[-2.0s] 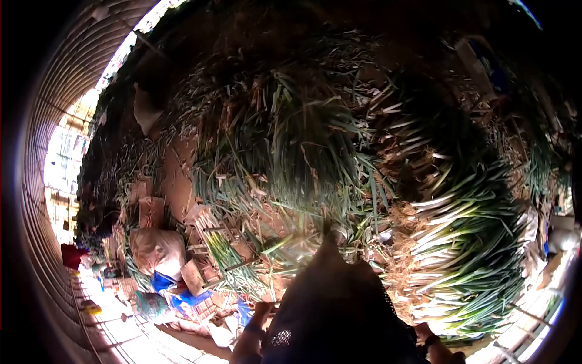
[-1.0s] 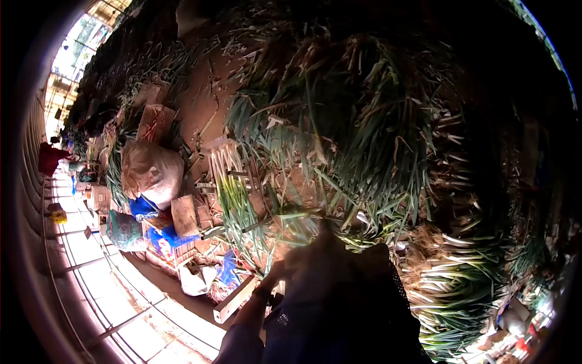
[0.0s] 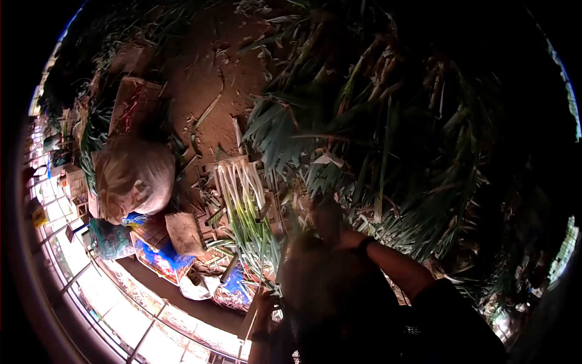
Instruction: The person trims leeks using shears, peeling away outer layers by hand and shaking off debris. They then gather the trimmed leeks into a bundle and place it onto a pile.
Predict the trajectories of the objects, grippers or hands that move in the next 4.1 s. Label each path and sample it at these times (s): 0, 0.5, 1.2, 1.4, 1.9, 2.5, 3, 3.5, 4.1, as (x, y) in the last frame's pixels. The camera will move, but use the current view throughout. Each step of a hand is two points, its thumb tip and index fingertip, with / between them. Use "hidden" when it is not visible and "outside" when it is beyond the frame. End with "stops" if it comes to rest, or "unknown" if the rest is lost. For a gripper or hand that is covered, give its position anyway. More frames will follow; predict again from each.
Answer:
dark metal shears: hidden hidden (343, 174) (336, 165) (334, 195) (330, 185) (280, 134) (244, 107) (275, 106)
leek: hidden hidden hidden (319, 79) (319, 79) (319, 79) (319, 79) (314, 81) (312, 97)
left hand: (275, 293)/(275, 289) (322, 146)/(321, 140) (304, 190)/(309, 191) (328, 117)/(330, 110) (298, 227)/(306, 230) (311, 204)/(312, 196) (272, 145)/(281, 132) (235, 119)/(238, 108) (268, 123)/(275, 107)
right hand: (330, 249)/(329, 229) (309, 235)/(329, 228) (337, 191)/(333, 189) (353, 166)/(348, 166) (349, 154)/(343, 153) (342, 153)/(335, 153) (282, 135)/(280, 132) (306, 84)/(319, 87) (303, 106)/(316, 101)

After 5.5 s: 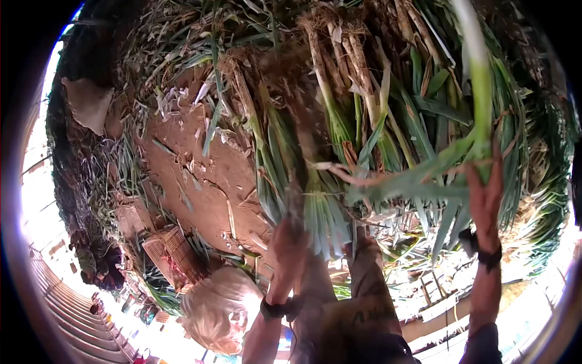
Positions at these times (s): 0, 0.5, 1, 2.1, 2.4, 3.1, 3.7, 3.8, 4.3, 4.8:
dark metal shears: (295, 206) (282, 226) (298, 250) (285, 178) (336, 227) (289, 229) (298, 256) (303, 259) (301, 222) (319, 242)
leek: (482, 105) (462, 96) stops
leek: hidden (318, 177) (318, 178) (347, 181) (443, 161) (436, 152) stops
leek: hidden hidden hidden hidden hidden (328, 176) (323, 209) (321, 211) (327, 217) (330, 206)
left hand: (306, 229)/(293, 213) (292, 246)/(274, 228) (304, 270)/(295, 252) (304, 205)/(293, 187) (336, 249)/(326, 230) (297, 251)/(286, 234) (299, 277)/(291, 259) (304, 287)/(300, 269) (312, 240)/(306, 234) (321, 281)/(314, 258)
right hand: (464, 162)/(481, 134) (309, 192)/(320, 176) (311, 203)/(321, 177) (349, 217)/(355, 177) (448, 216)/(456, 172) (323, 189)/(336, 177) (320, 228)/(333, 212) (320, 233)/(331, 216) (330, 244)/(336, 217) (336, 232)/(339, 201)

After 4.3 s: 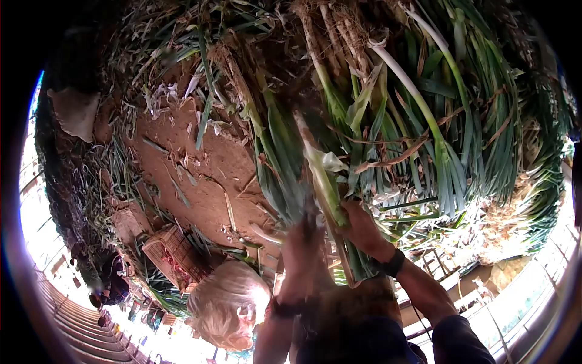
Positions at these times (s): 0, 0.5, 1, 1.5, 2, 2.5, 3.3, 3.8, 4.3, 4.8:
dark metal shears: (308, 207) (328, 225) (310, 190) (321, 164) (344, 249) (412, 210) (271, 211) (276, 210) (293, 203) (284, 158)
leek: (332, 200) (335, 187) (352, 213) (359, 218) (367, 175) (450, 106) (443, 124) stops
leek: hidden hidden hidden hidden hidden hidden (279, 118) (312, 136) (314, 160) (326, 167)
left hand: (321, 225)/(314, 219) (334, 266)/(325, 242) (322, 201)/(316, 198) (332, 174)/(323, 172) (340, 258)/(333, 239) (409, 248)/(408, 213) (288, 237)/(268, 218) (287, 239)/(275, 221) (305, 217)/(291, 200) (298, 164)/(289, 168)
right hand: (338, 227)/(341, 200) (344, 215)/(345, 182) (365, 245)/(365, 214) (367, 241)/(365, 225) (385, 222)/(380, 193) (454, 144)/(464, 114) (276, 141)/(288, 123) (314, 167)/(319, 142) (331, 208)/(333, 175) (339, 207)/(341, 173)

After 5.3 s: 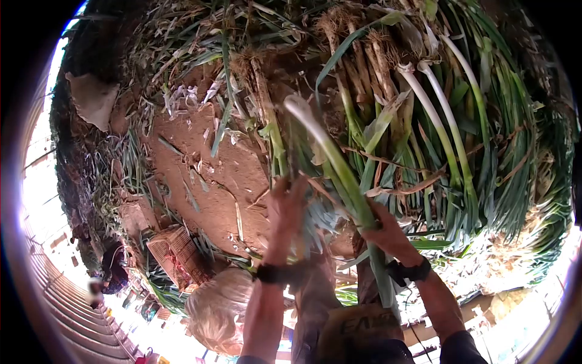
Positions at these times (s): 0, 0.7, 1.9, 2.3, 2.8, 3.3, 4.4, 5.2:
dark metal shears: (293, 175) (290, 234) (287, 222) (282, 195) (304, 228) (263, 223) (308, 249) (321, 240)
leek: (351, 187) (483, 119) (490, 117) stops
leek: (276, 141) (276, 141) (322, 209) (332, 207) (463, 133) (477, 130) stops
thin leek: hidden hidden hidden hidden hidden (259, 162) (316, 202) (331, 199)
left hand: (306, 179)/(301, 180) (303, 247)/(281, 226) (297, 238)/(291, 226) (290, 201)/(288, 204) (317, 243)/(297, 224) (278, 238)/(258, 222) (310, 266)/(302, 252) (323, 261)/(318, 241)
right hand: (365, 231)/(367, 195) (447, 174)/(458, 153) (336, 238)/(339, 219) (343, 236)/(343, 211) (452, 206)/(467, 161) (374, 184)/(372, 169) (334, 242)/(335, 214) (342, 235)/(342, 209)

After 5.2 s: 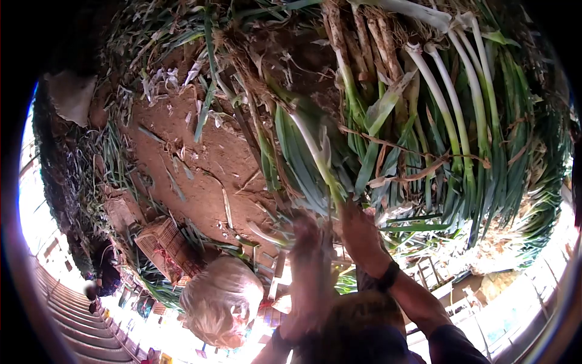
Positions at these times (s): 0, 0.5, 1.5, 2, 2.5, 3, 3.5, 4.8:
dark metal shears: (325, 232) (278, 154) (259, 212) (293, 214) (271, 134) (294, 132) (250, 12) (332, 266)
thin leek: (333, 187) (325, 198) (459, 108) stops
thick leek: (284, 98) (284, 98) (284, 103) (298, 111) (296, 106) (325, 107) (366, 186) (488, 111)
left hand: (327, 254)/(322, 234) (291, 164)/(282, 163) (278, 234)/(257, 216) (303, 239)/(284, 216) (281, 144)/(269, 144) (309, 153)/(287, 133) (261, 18)/(264, 23) (341, 277)/(331, 261)
right hand: (344, 225)/(344, 197) (339, 237)/(335, 205) (280, 128)/(293, 105) (304, 143)/(312, 107) (305, 145)/(315, 105) (330, 151)/(341, 104) (373, 262)/(374, 191) (345, 157)/(349, 131)

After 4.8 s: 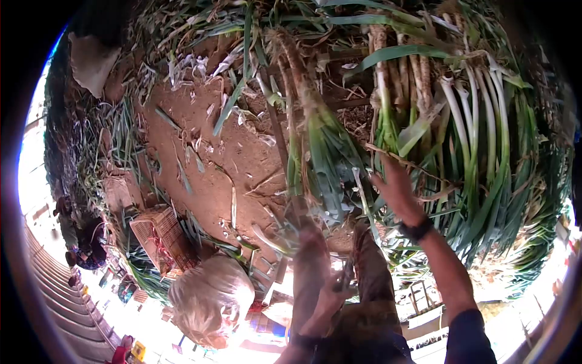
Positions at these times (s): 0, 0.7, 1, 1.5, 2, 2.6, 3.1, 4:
dark metal shears: (346, 275) (324, 281) (296, 230) (337, 233) (346, 196) (340, 227) (350, 171) (343, 207)
small bunch of leeks: (315, 114) (314, 146) (359, 170) (359, 177) (370, 170) (367, 176) stops
left hand: (354, 286)/(343, 271) (330, 296)/(324, 279) (302, 244)/(309, 235) (342, 250)/(335, 238) (355, 206)/(344, 203) (348, 239)/(338, 225) (355, 184)/(347, 175) (350, 219)/(341, 209)
right hand: (376, 172)/(382, 149) (338, 163)/(344, 142) (387, 201)/(377, 181) (352, 206)/(358, 186) (352, 201)/(365, 177) (357, 196)/(369, 189) (356, 195)/(362, 196) (365, 193)/(363, 196)

